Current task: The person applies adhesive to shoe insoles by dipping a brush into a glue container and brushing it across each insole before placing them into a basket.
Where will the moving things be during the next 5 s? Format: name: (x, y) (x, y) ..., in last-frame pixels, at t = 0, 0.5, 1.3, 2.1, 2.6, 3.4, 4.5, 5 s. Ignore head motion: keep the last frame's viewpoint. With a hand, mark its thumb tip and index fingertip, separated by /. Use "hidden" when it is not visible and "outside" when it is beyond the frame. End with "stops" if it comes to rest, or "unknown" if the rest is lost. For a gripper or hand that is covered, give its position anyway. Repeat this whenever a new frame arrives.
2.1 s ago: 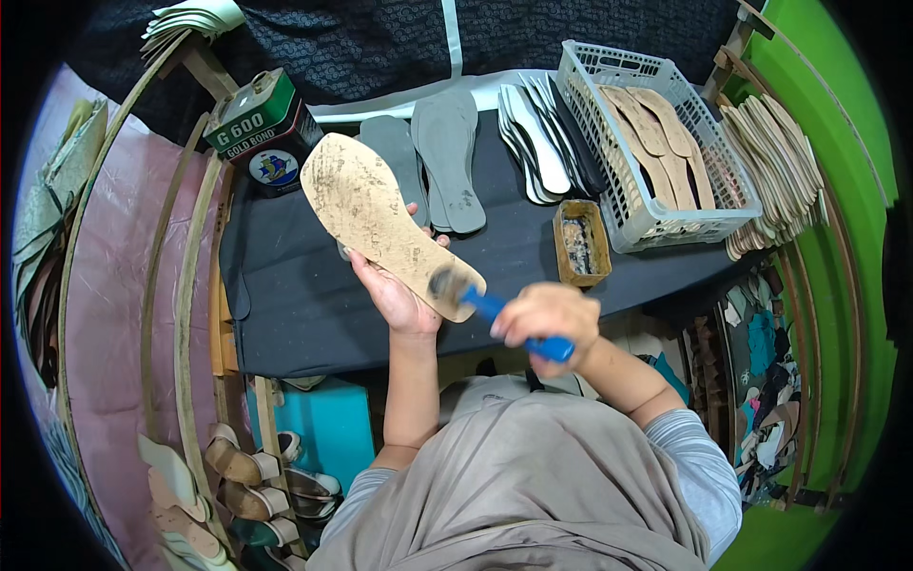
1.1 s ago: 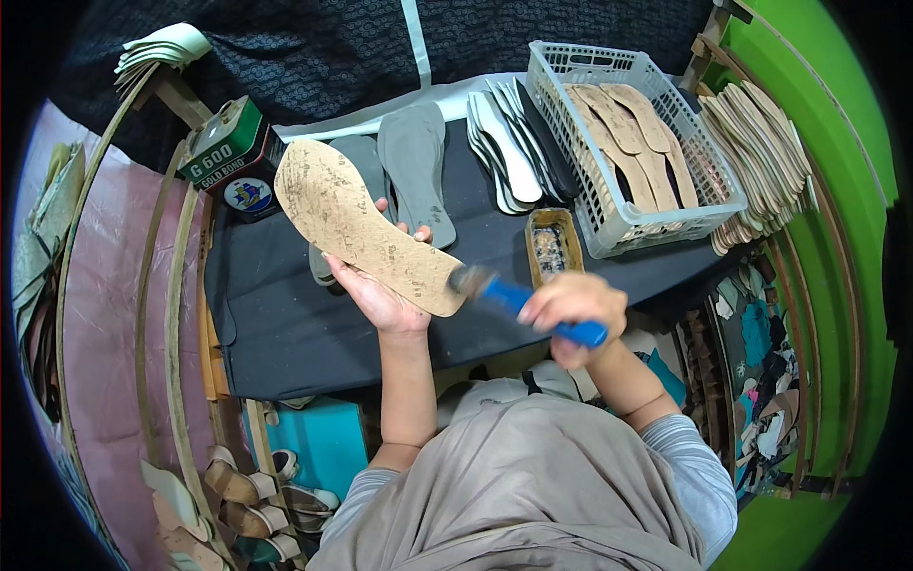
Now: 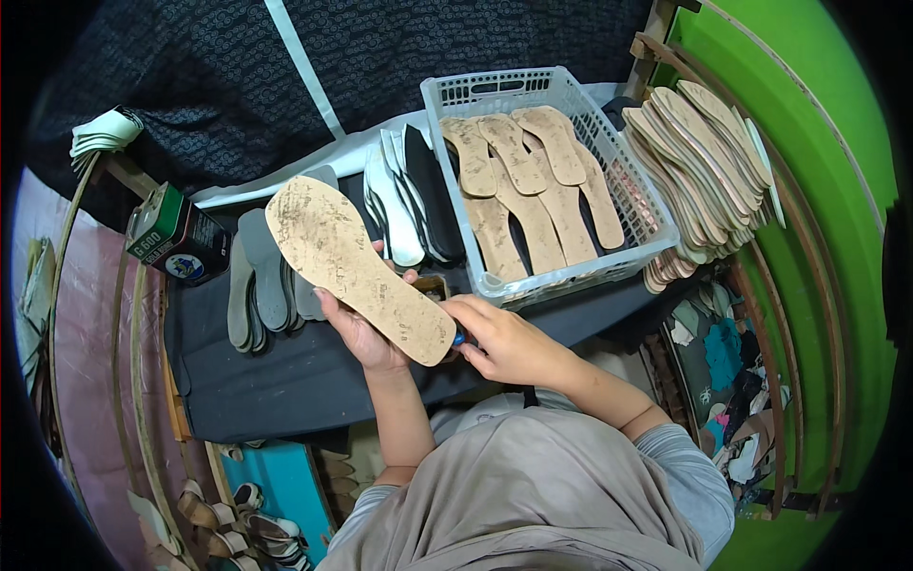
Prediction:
blue-handled glue brush: (455, 337) (441, 332) (412, 322) (412, 322) (412, 322) (574, 257) (545, 227) (536, 218)
tan insole with grey back: (357, 274) (348, 274) (492, 178) (568, 207) (557, 120) stops
tan insole with grey back: (441, 161) (441, 161) (441, 161) (441, 161) (407, 196) (392, 242) (409, 232) (411, 234)
left hand: (312, 294)/(336, 243) (309, 304)/(327, 245) (331, 303)/(317, 253) (395, 257)/(391, 246) (432, 245)/(396, 219) (427, 300)/(416, 238) (370, 240)/(444, 230) (369, 242)/(444, 229)
right hand: (461, 349)/(442, 311) (481, 343)/(464, 308) (476, 205)/(516, 146) (567, 232)/(602, 194) (609, 241)/(622, 212) (598, 262)/(627, 229) (553, 229)/(558, 213) (546, 227)/(552, 210)

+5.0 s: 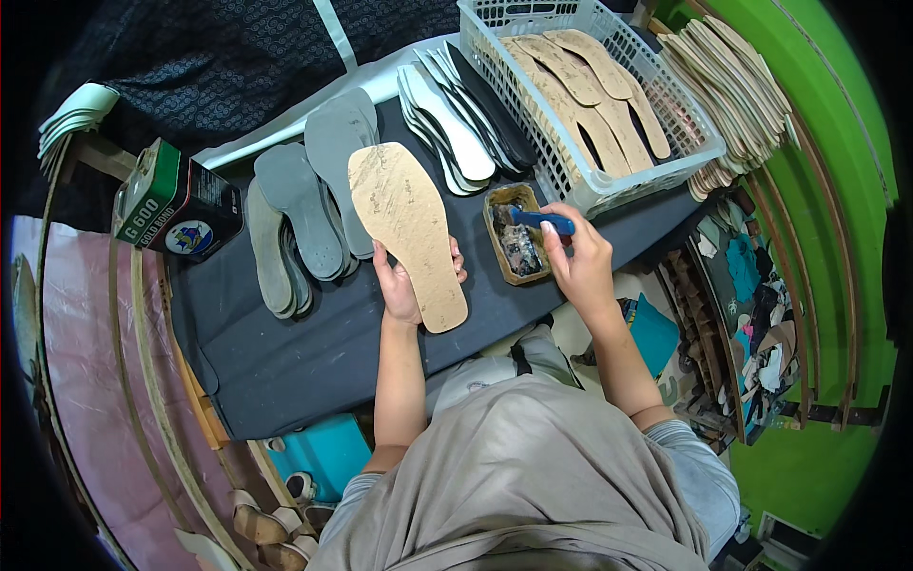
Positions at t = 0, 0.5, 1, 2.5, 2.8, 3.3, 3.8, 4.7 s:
blue-handled glue brush: (535, 218) (536, 237) (550, 241) (564, 212) (496, 236) (436, 214) (423, 249) (453, 220)
tan insole with grey back: (409, 234) (406, 242) (398, 236) (377, 240) (393, 243) (395, 244) (411, 234) (397, 242)
left hand: (368, 243)/(443, 230) (362, 253)/(438, 236) (355, 246)/(432, 231) (336, 264)/(413, 228) (352, 264)/(437, 230) (373, 270)/(440, 224) (369, 243)/(436, 231) (375, 262)/(446, 227)
right hand: (545, 227)/(551, 210) (546, 240)/(549, 229) (558, 239)/(563, 228) (580, 227)/(583, 212) (507, 266)/(508, 243) (453, 259)/(434, 240) (438, 304)/(423, 283) (472, 266)/(446, 241)

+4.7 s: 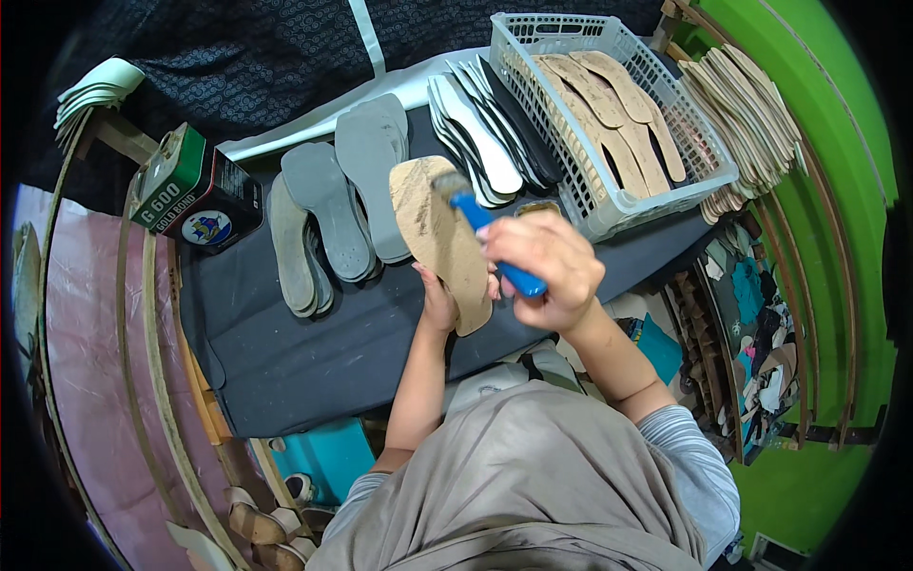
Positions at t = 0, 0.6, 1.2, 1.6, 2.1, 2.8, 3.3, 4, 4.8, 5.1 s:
blue-handled glue brush: (486, 228) (474, 292) (510, 264) (468, 308) (497, 251) (476, 302) (471, 301) (464, 360) (493, 349) (497, 340)
tan insole with grey back: (444, 244) (428, 244) (424, 250) (423, 247) (431, 237) (398, 230) (349, 247) (348, 224) (337, 230) (335, 230)
left hand: (406, 267)/(473, 237) (385, 267)/(450, 236) (379, 272)/(454, 236) (380, 269)/(460, 240) (374, 260)/(461, 234) (347, 261)/(432, 221) (312, 293)/(394, 226) (302, 255)/(375, 194) (290, 264)/(343, 191) (290, 266)/(342, 195)
right hand: (506, 272)/(488, 246) (498, 316)/(486, 302) (528, 285)/(525, 272) (493, 342)/(474, 332) (517, 293)/(501, 274) (505, 342)/(487, 332) (495, 329)/(482, 315) (498, 398)/(480, 392) (523, 383)/(506, 362) (526, 370)/(510, 361)

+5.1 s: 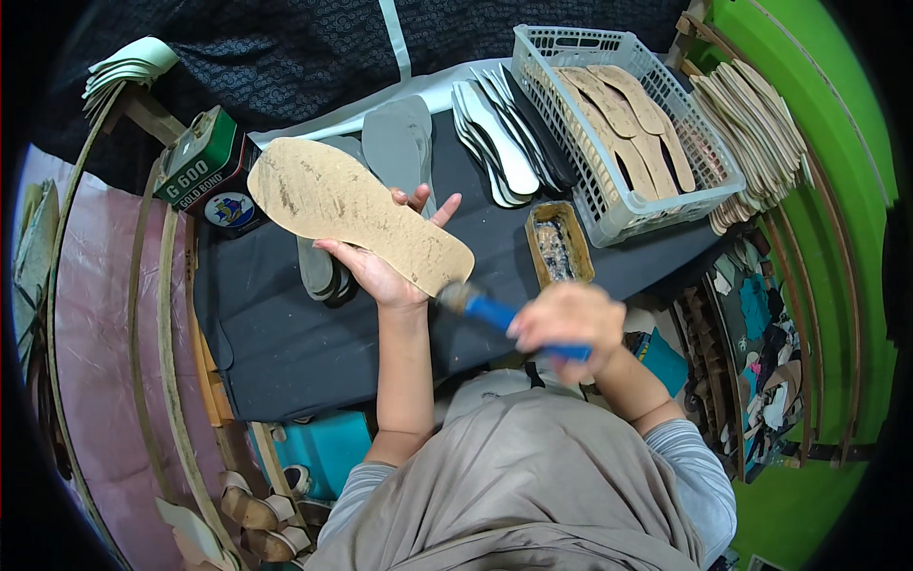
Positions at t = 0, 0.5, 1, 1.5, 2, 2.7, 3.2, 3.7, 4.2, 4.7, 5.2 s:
blue-handled glue brush: (511, 320) (558, 299) (553, 253) (555, 255) (556, 257) (556, 257) (556, 257) (556, 257) (589, 230) (572, 236) (553, 186)
tan insole with grey back: (359, 216) (351, 228) (396, 219) (505, 189) (647, 84) (617, 139) (631, 143) stops
tan insole with grey back: (397, 151) (397, 151) (397, 151) (397, 151) (397, 151) (397, 151) (397, 151) (419, 153) (473, 220) (457, 228) (473, 245)
left hand: (314, 245)/(370, 180) (304, 254)/(350, 190) (348, 239)/(403, 184) (498, 228)/(537, 184) (561, 196)/(545, 159) (561, 240)/(552, 214) (422, 215)/(390, 199) (426, 213)/(391, 184) (449, 275)/(465, 226) (472, 271)/(470, 226) (436, 260)/(496, 244)
right hand: (537, 353)/(523, 340) (578, 328)/(571, 314) (571, 272)/(550, 255) (561, 297)/(589, 199) (652, 147)/(667, 123) (611, 181)/(639, 178) (651, 189)/(659, 190) (571, 324)/(547, 290) (595, 231)/(599, 222) (575, 238)/(579, 229) (558, 204)/(570, 183)

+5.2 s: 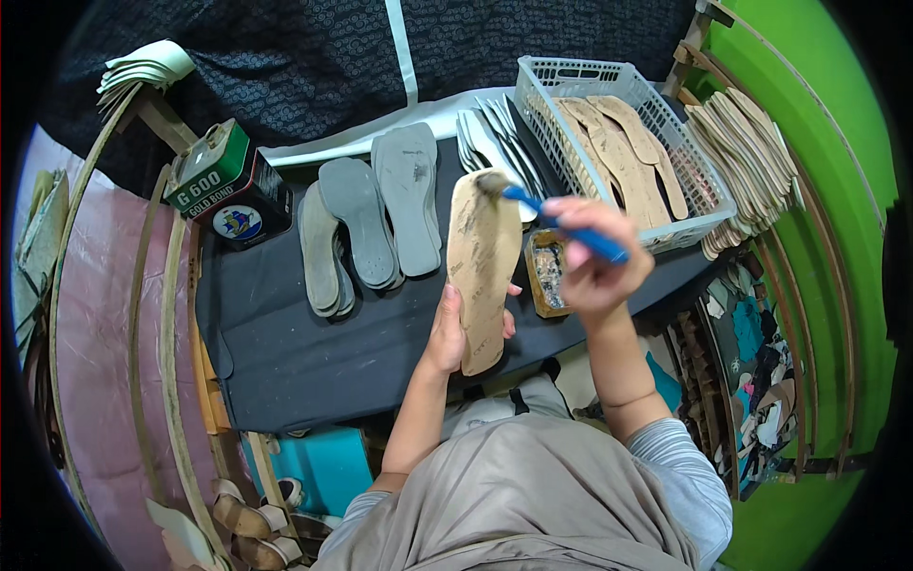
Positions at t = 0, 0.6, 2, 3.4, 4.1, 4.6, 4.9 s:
blue-handled glue brush: (552, 217) (521, 237) (532, 271) (472, 361) (490, 346) (493, 349) (510, 341)
tan insole with grey back: (482, 268) (467, 263) (438, 265) (402, 264) (360, 278) (351, 287) (359, 291)
left hand: (441, 282)/(496, 269) (429, 283)/(484, 270) (396, 281)/(466, 268) (369, 293)/(421, 245) (336, 301)/(366, 249) (325, 308)/(359, 258) (327, 305)/(365, 260)
right hand: (556, 233)/(568, 214) (531, 269)/(532, 251) (548, 304)/(548, 289) (492, 393)/(486, 384) (503, 384)/(499, 374) (509, 386)/(500, 368) (520, 378)/(516, 357)

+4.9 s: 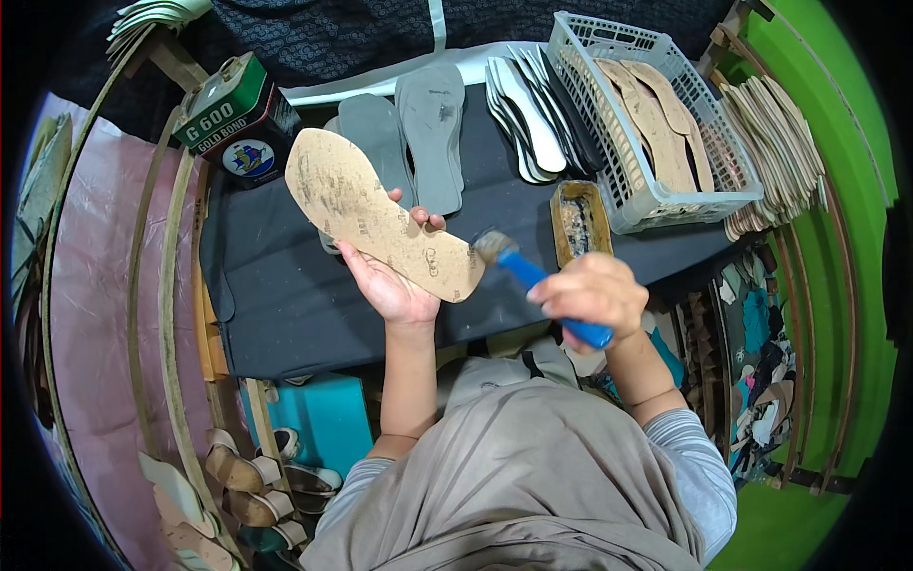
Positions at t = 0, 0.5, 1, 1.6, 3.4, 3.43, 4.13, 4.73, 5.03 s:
blue-handled glue brush: (541, 285) (609, 227) (587, 247) (584, 245) (584, 245) (584, 245) (582, 235) (600, 222) (611, 217)
tan insole with grey back: (377, 221) (384, 224) (476, 189) (660, 89) (682, 138) stops
tan insole with grey back: (431, 134) (431, 134) (431, 134) (431, 134) (431, 134) (453, 109) (492, 132) (461, 180) (489, 174)
left hand: (339, 240)/(384, 193) (343, 243)/(379, 192) (426, 201)/(480, 161) (591, 176)/(552, 126) (438, 183)/(417, 156) (439, 182)/(419, 154) (473, 207)/(449, 142) (456, 241)/(446, 193) (405, 216)/(492, 211)
right hand: (549, 328)/(546, 304) (620, 233)/(617, 218) (617, 254)/(599, 233) (669, 164)/(693, 131) (637, 218)/(634, 202) (634, 225)/(631, 206) (588, 267)/(585, 245) (606, 228)/(607, 216) (628, 227)/(624, 213)

